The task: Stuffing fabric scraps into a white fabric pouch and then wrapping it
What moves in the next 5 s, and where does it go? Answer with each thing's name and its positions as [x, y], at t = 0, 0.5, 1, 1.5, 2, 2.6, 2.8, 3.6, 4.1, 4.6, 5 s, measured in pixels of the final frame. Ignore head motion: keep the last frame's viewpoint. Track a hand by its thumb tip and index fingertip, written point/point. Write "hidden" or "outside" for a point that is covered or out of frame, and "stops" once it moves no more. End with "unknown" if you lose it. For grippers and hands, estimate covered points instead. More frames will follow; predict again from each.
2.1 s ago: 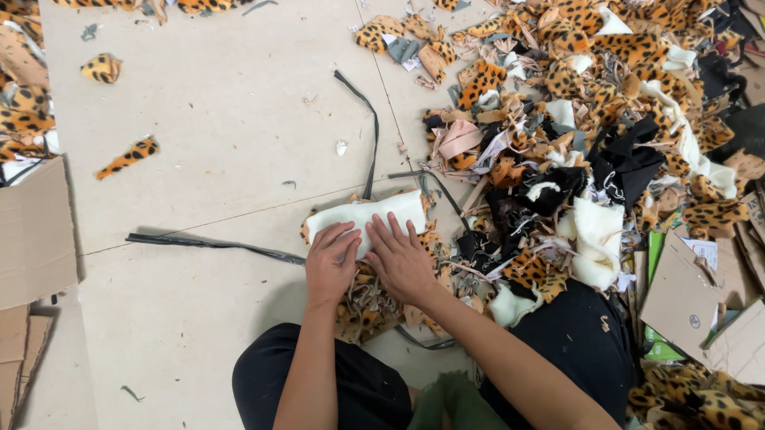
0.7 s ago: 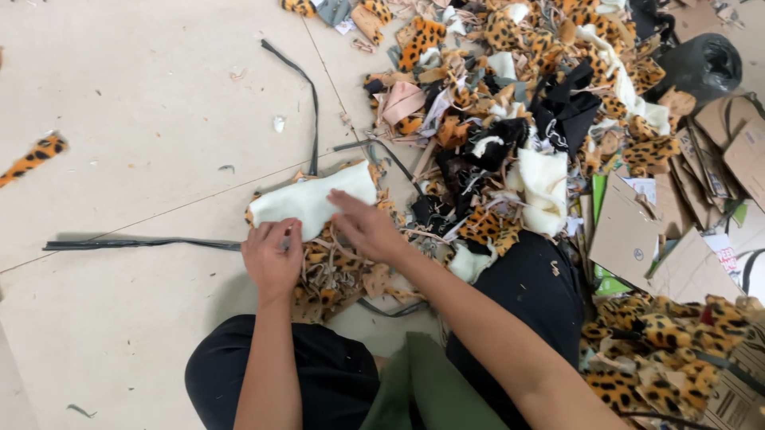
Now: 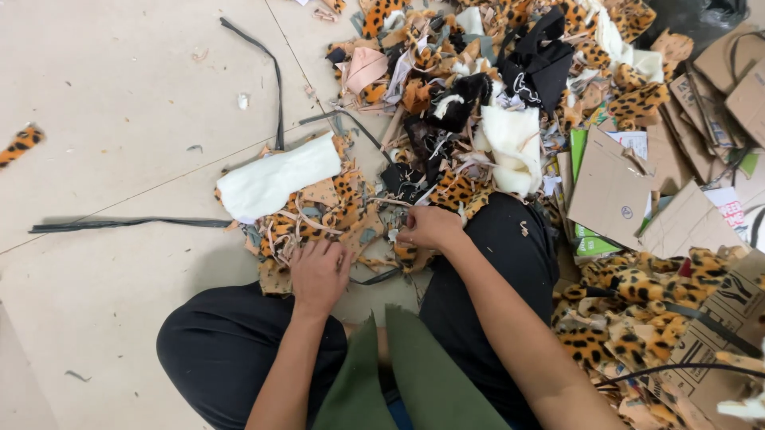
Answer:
small oval white fleece piece: [434, 231] [434, 231] [434, 231] [434, 231] [428, 231] [359, 251] [321, 256] [270, 212] [268, 212] [272, 208] [272, 208]
small leopard-print scrap: [408, 252] [414, 248] [404, 243] [409, 187] stops
left hand: [352, 252]/[341, 256] [403, 269]/[396, 263] [405, 259]/[395, 261] [422, 250]/[413, 235] [413, 225]/[413, 226] [342, 245]/[317, 233] [307, 252]/[275, 224] [243, 230]/[241, 227] [246, 233]/[243, 224] [268, 237]/[269, 214] [265, 234]/[259, 220]
right hand: [398, 238]/[413, 232] [408, 212]/[413, 214] [400, 201]/[385, 208] [427, 183]/[426, 170] [413, 186]/[417, 199] [365, 249]/[355, 243] [352, 255]/[352, 252] [300, 194]/[306, 187] [300, 193]/[296, 178] [276, 223]/[269, 195] [372, 166]/[372, 146]

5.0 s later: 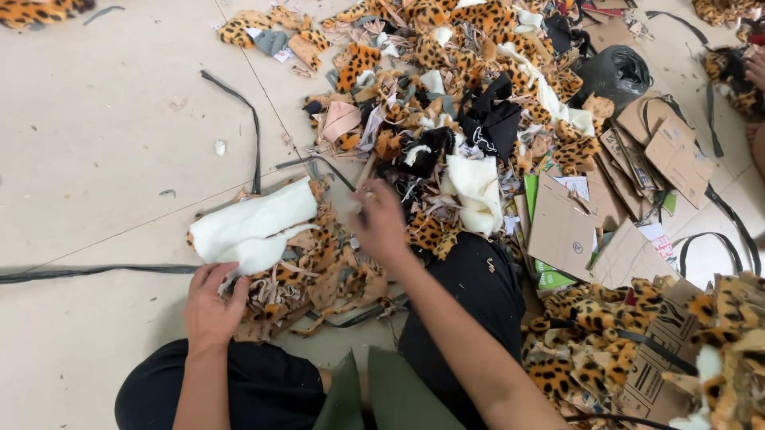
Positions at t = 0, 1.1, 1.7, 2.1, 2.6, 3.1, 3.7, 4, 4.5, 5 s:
long tapered white fleece piece: [473, 183] [323, 264] [282, 271] [281, 274] stops
left hand: [242, 280]/[236, 265] [310, 263]/[302, 259] [255, 296]/[241, 287] [246, 288]/[236, 296] [233, 308]/[241, 295] [232, 301]/[230, 290] [232, 329]/[219, 284] [235, 300]/[224, 289] [228, 291]/[202, 293] [217, 303]/[195, 293]
right hand: [350, 211]/[350, 192] [352, 291]/[338, 263] [335, 250]/[330, 245] [341, 240]/[339, 235] [338, 245]/[327, 239] [330, 250]/[321, 233] [328, 248]/[327, 246] [326, 243]/[326, 243] [320, 247]/[318, 245] [319, 250]/[319, 247]

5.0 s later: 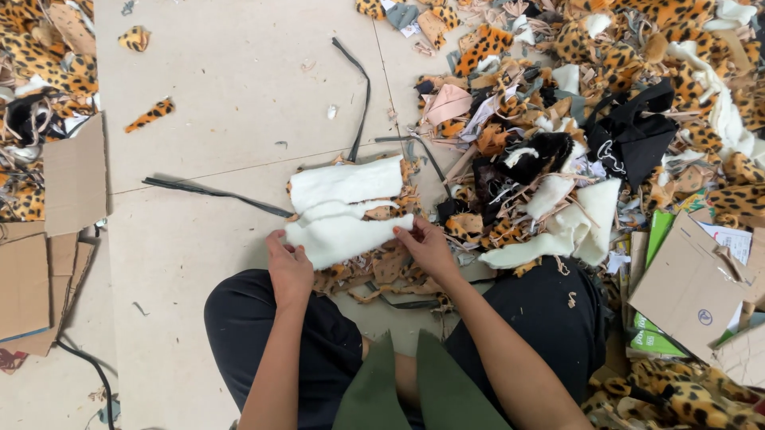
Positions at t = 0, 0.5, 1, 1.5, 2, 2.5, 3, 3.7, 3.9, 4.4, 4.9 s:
long tapered white fleece piece: [347, 238] [356, 235] [382, 234] stops
narrow white fleece strip: [526, 251] [526, 251] [526, 251] [526, 251] [441, 233] [397, 198] [404, 197] [416, 222] [403, 189] stops
small ragged white fleece scrap: [549, 196] [549, 196] [549, 196] [549, 196] [549, 196] [549, 196] [549, 196] [549, 196] [546, 193] [478, 202] [411, 227]
left hand: [295, 248]/[281, 234] [327, 249]/[334, 234] [345, 246]/[346, 219] [455, 266]/[458, 263] [436, 219]/[438, 208] [392, 170]/[400, 167] [398, 174]/[396, 166] [421, 187]/[428, 176] [491, 208]/[503, 203] [495, 199]/[485, 201] [399, 232]/[401, 227]
right hand: [393, 228]/[394, 224] [396, 227]/[398, 226] [384, 247]/[375, 229] [453, 209]/[453, 194] [451, 214]/[436, 222] [405, 230]/[408, 226] [413, 221]/[414, 211] [434, 211]/[432, 206] [539, 187]/[544, 183] [493, 198]/[493, 188] [456, 232]/[451, 220]

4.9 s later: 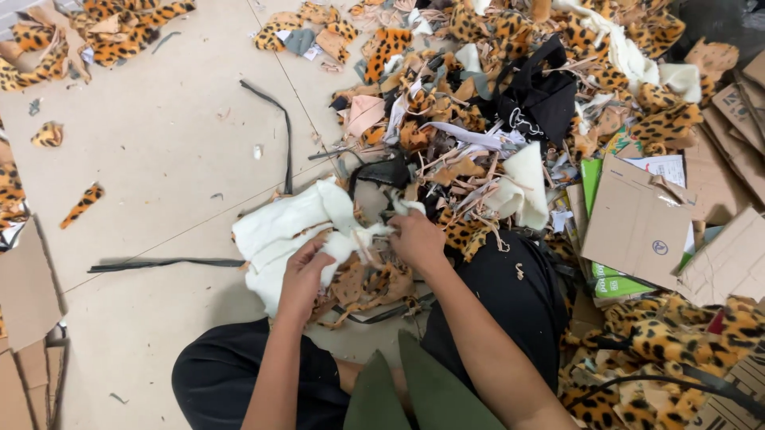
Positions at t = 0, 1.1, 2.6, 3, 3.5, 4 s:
small ragged white fleece scrap: [353, 242] hidden [377, 233] stops
pointed white fleece piece: [526, 174] [426, 197] [310, 246] [321, 234] [316, 230] [317, 229]
left hand: [333, 255]/[335, 248] [414, 205]/[406, 204] [291, 240]/[285, 242] [292, 235]/[287, 232] [303, 239]/[307, 229] [318, 240]/[320, 229]
right hand: [397, 235]/[392, 225] [422, 179]/[437, 186] [328, 257]/[324, 261] [350, 232]/[357, 232] [332, 243]/[323, 216] [320, 259]/[318, 227]

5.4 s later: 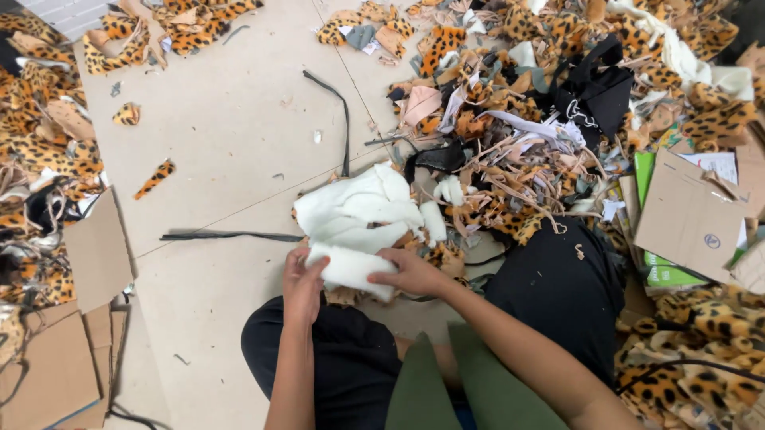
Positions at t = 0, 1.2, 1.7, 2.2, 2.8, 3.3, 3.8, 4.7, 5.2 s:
small ragged white fleece scrap: [433, 221] [433, 221] [433, 221] [433, 221] [437, 214] [425, 235] [388, 260] [364, 235] [358, 231]
folded rectangular white fleece piece: [354, 270] [371, 255] stops
left hand: [330, 254]/[313, 250] [354, 277]/[351, 278] [362, 269]/[354, 267] [358, 264]/[354, 234] [353, 251]/[347, 240] [403, 270]/[401, 256] [388, 263]/[388, 255] [342, 244]/[336, 238] [342, 242]/[334, 227]
right hand: [370, 278]/[370, 268] [400, 243]/[405, 236] [399, 243]/[408, 238] [364, 250]/[359, 223] [438, 229]/[446, 214] [421, 249]/[433, 241] [405, 266]/[401, 253] [397, 234]/[396, 213] [389, 223]/[391, 222]

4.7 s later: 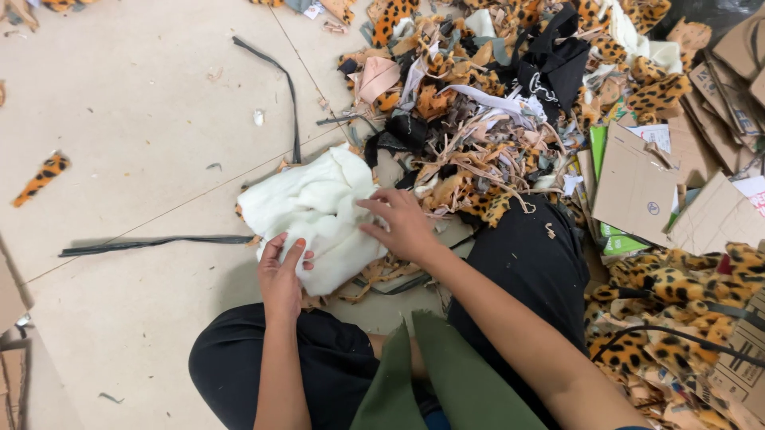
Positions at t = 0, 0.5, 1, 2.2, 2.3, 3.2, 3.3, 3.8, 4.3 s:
small ragged white fleece scrap: [325, 229] [318, 225] [315, 220] [339, 217] [339, 217] [339, 217] [339, 217] hidden hidden
left hand: [301, 242]/[292, 234] [300, 239]/[289, 222] [289, 237]/[288, 229] [310, 239]/[310, 228] [311, 238]/[311, 228] [314, 239]/[309, 230] [315, 239]/[309, 230] [330, 236]/[308, 206] [326, 250]/[310, 209]
right hand: [362, 225]/[360, 202] [351, 212]/[354, 212] [351, 209]/[347, 210] [388, 204]/[386, 190] [383, 205]/[383, 188] [379, 222]/[380, 218] [379, 217]/[383, 208] [323, 219]/[318, 188] [319, 223]/[313, 196]

